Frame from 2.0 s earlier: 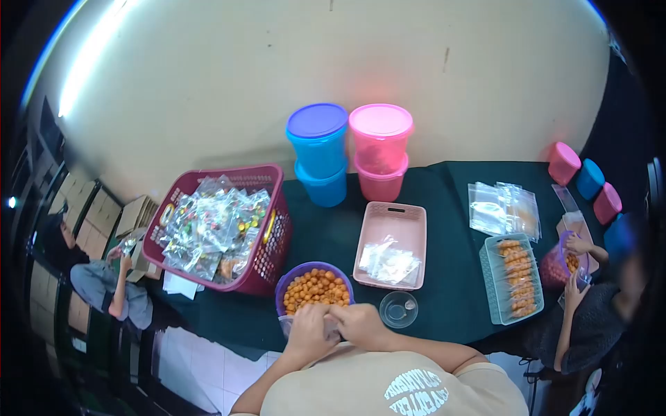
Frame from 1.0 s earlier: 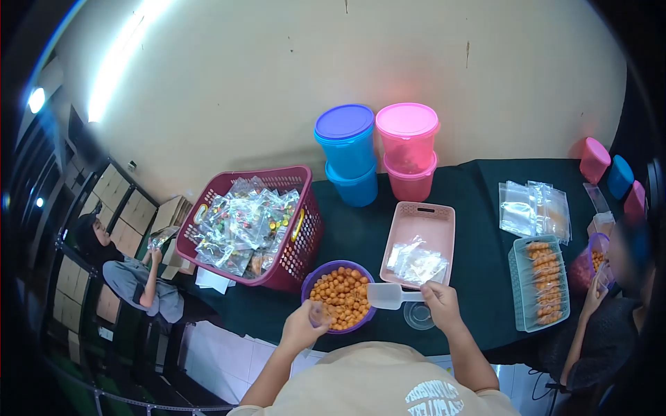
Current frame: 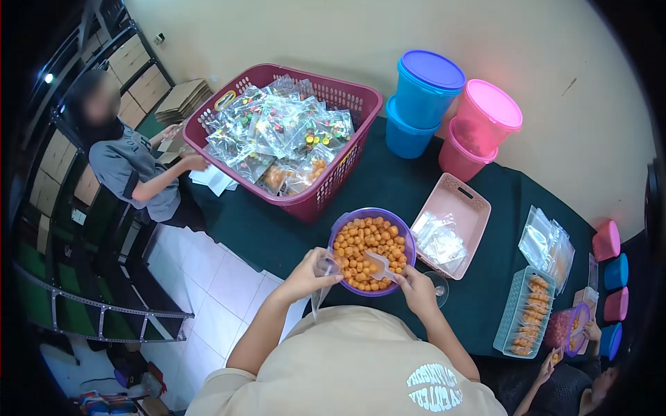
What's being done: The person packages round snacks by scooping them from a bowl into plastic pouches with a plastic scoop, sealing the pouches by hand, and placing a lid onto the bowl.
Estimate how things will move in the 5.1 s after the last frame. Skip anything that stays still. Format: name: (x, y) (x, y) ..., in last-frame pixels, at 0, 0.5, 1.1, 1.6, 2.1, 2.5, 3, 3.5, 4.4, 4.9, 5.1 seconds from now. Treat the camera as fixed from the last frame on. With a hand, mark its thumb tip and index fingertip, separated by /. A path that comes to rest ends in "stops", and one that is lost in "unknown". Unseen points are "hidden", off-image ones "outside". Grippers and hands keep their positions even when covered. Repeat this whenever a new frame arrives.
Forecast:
translucent plastic scoop: (380, 267) (366, 260) (349, 251) (347, 253) (379, 250) (370, 260) (356, 258) (362, 262) (358, 254) (353, 266) (358, 270)
clear zip pouch: (324, 279) (313, 259) (325, 241) (331, 242) (325, 236) (319, 232) stops
left hand: (341, 277)/(332, 258) (331, 262)/(324, 244) (320, 258)/(337, 220) (323, 258)/(346, 224) (319, 252)/(336, 222) (317, 248)/(330, 219) stops
right hand: (396, 277)/(402, 278) (397, 259)/(395, 270) (386, 258)/(381, 271) (376, 267)/(372, 283) (392, 266)/(395, 273) (384, 271)/(383, 280) (376, 271)/(374, 281) (387, 275)/(382, 286) (376, 262)/(379, 270) (372, 278)/(370, 286) (380, 280)/(377, 288)

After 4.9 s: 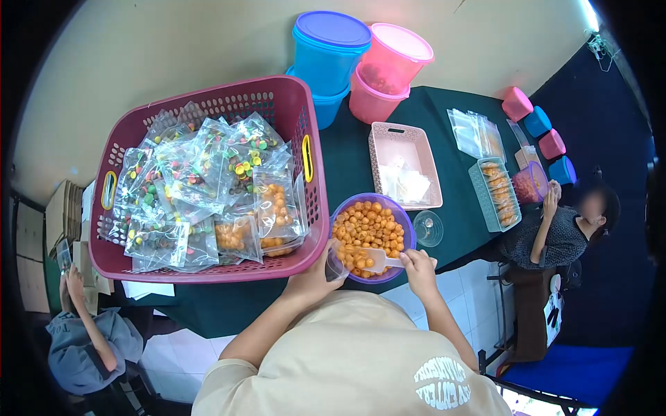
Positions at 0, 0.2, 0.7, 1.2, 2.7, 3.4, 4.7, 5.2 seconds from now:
translucent plastic scoop: (375, 260) (380, 259) (394, 243) (368, 230) (379, 262) (376, 265) (378, 255) (421, 252)
clear zip pouch: (336, 262) (337, 262) (336, 262) (335, 264) (342, 265) (349, 266) (346, 269) (406, 264)
left hand: (344, 278)/(333, 243) (344, 278)/(333, 244) (344, 277)/(332, 242) (343, 278)/(332, 242) (345, 283)/(338, 244) (350, 282)/(342, 244) (356, 279)/(336, 252) (409, 272)/(394, 246)
right hand: (401, 257)/(402, 264) (407, 253)/(407, 261) (417, 246)/(420, 254) (388, 240)/(391, 243) (413, 262)/(413, 263) (402, 271)/(412, 270) (411, 241)/(406, 244) (439, 217)/(436, 219)

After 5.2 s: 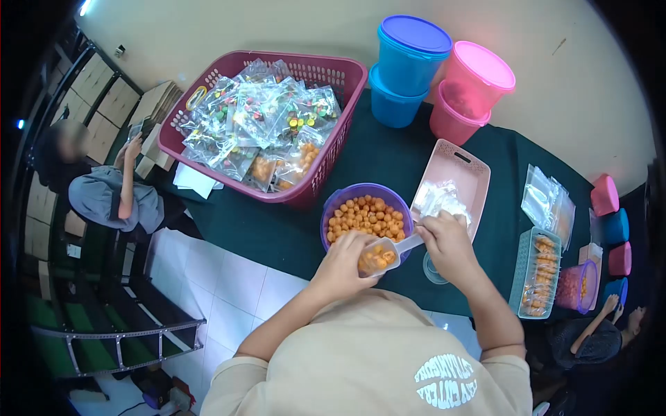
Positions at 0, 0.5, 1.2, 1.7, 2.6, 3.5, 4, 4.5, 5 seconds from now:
translucent plastic scoop: (385, 254) (398, 282) (407, 258) (401, 255) (408, 227) (446, 265) stops
clear zip pouch: (371, 261) (380, 303) (373, 288) (354, 293) (331, 254) (312, 258) (260, 252) (212, 216) (213, 205)
round purple lid: (416, 35) (416, 35) (416, 35) (416, 35) (416, 35) (416, 35) (416, 35) (418, 33) (395, 129)
left hand: (371, 272)/(368, 235) (382, 315)/(422, 290) (392, 280)/(423, 260) (379, 284)/(403, 272) (335, 253)/(329, 210) (317, 259)/(303, 225) (265, 259)/(264, 237) (216, 222)/(218, 202) (216, 217)/(228, 190)
right hand: (423, 230)/(422, 232) (425, 277)/(422, 277) (435, 224)/(439, 223) (430, 208)/(433, 214) (439, 221)/(438, 221) (472, 262)/(475, 263) (411, 57)/(421, 40) (407, 51)/(413, 45) (370, 176)/(376, 170)

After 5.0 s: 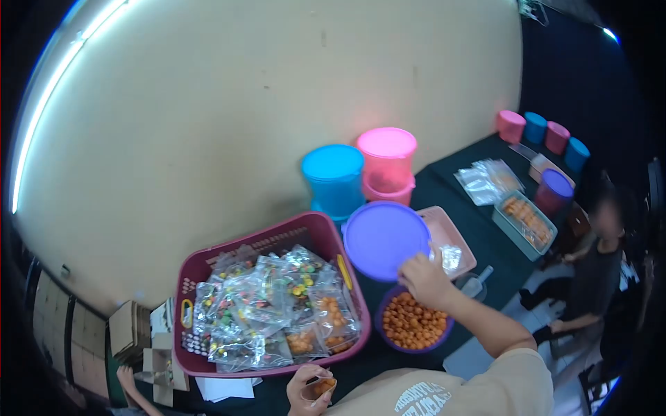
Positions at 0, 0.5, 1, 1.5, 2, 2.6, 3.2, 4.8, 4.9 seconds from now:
clear zip pouch: (319, 387) (389, 361) (400, 377) (448, 371) (454, 362) (429, 321) (409, 351) hidden hidden
round purple lid: (387, 241) (419, 311) (416, 319) (413, 317) stops
left hand: (332, 392)/(320, 368) (400, 370)/(381, 348) (404, 373)/(379, 363) (450, 366)/(421, 373) (452, 357)/(436, 357) (434, 326)/(417, 311) (407, 347)/(402, 346) unknown
right hand: (401, 281)/(403, 275) (427, 349)/(426, 343) (436, 356)/(434, 346) (451, 343)/(442, 336) (443, 319)/(439, 316) (441, 315)/(430, 309) (421, 345)/(425, 343) unknown

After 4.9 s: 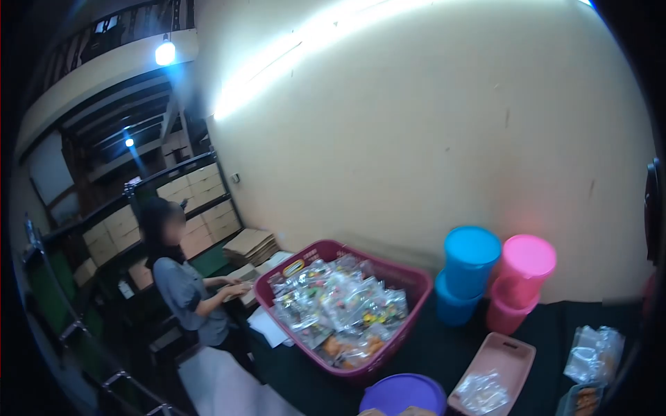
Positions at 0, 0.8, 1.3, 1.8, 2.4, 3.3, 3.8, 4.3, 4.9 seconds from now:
clear zip pouch: hidden (278, 395) (266, 390) (296, 412) outside (327, 406) (301, 354) (337, 313) (328, 318)
left hand: outside (274, 388)/(276, 390) (270, 381)/(274, 383) (295, 408)/(294, 405) (304, 397)/(300, 396) (325, 394)/(327, 394) (292, 329)/(299, 332) (313, 323)/(323, 319) (319, 323)/(327, 319)
right hand: outside (288, 391)/(288, 389) (279, 389)/(281, 389) (305, 412)/(307, 413) outside (342, 405)/(349, 404) (301, 379)/(323, 365) (313, 324)/(325, 327) (307, 329)/(332, 328)

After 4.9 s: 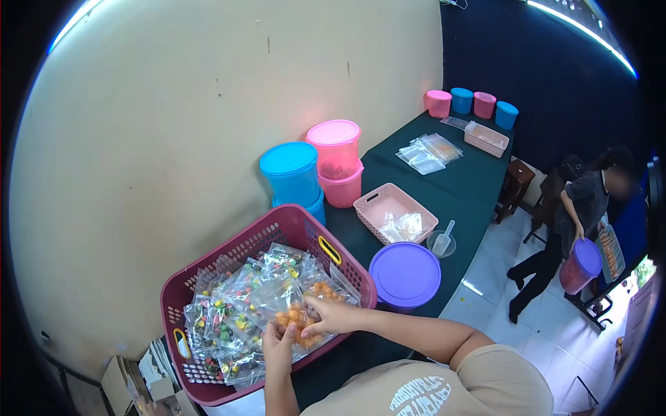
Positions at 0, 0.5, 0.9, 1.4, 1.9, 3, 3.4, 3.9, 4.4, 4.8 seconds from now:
clear zip pouch: (289, 310) (289, 314) (290, 316) (290, 313) (297, 304) (294, 315) (306, 321) (300, 316) (299, 308) (294, 306)
right hand: (302, 337)/(304, 311) (305, 334)/(298, 307) (299, 329)/(314, 325) (301, 322)/(307, 323) (299, 331)/(311, 324) (302, 309)/(302, 317) (304, 304)/(307, 313) (303, 321)/(303, 310) (305, 324)/(304, 305) (300, 312)/(302, 290)

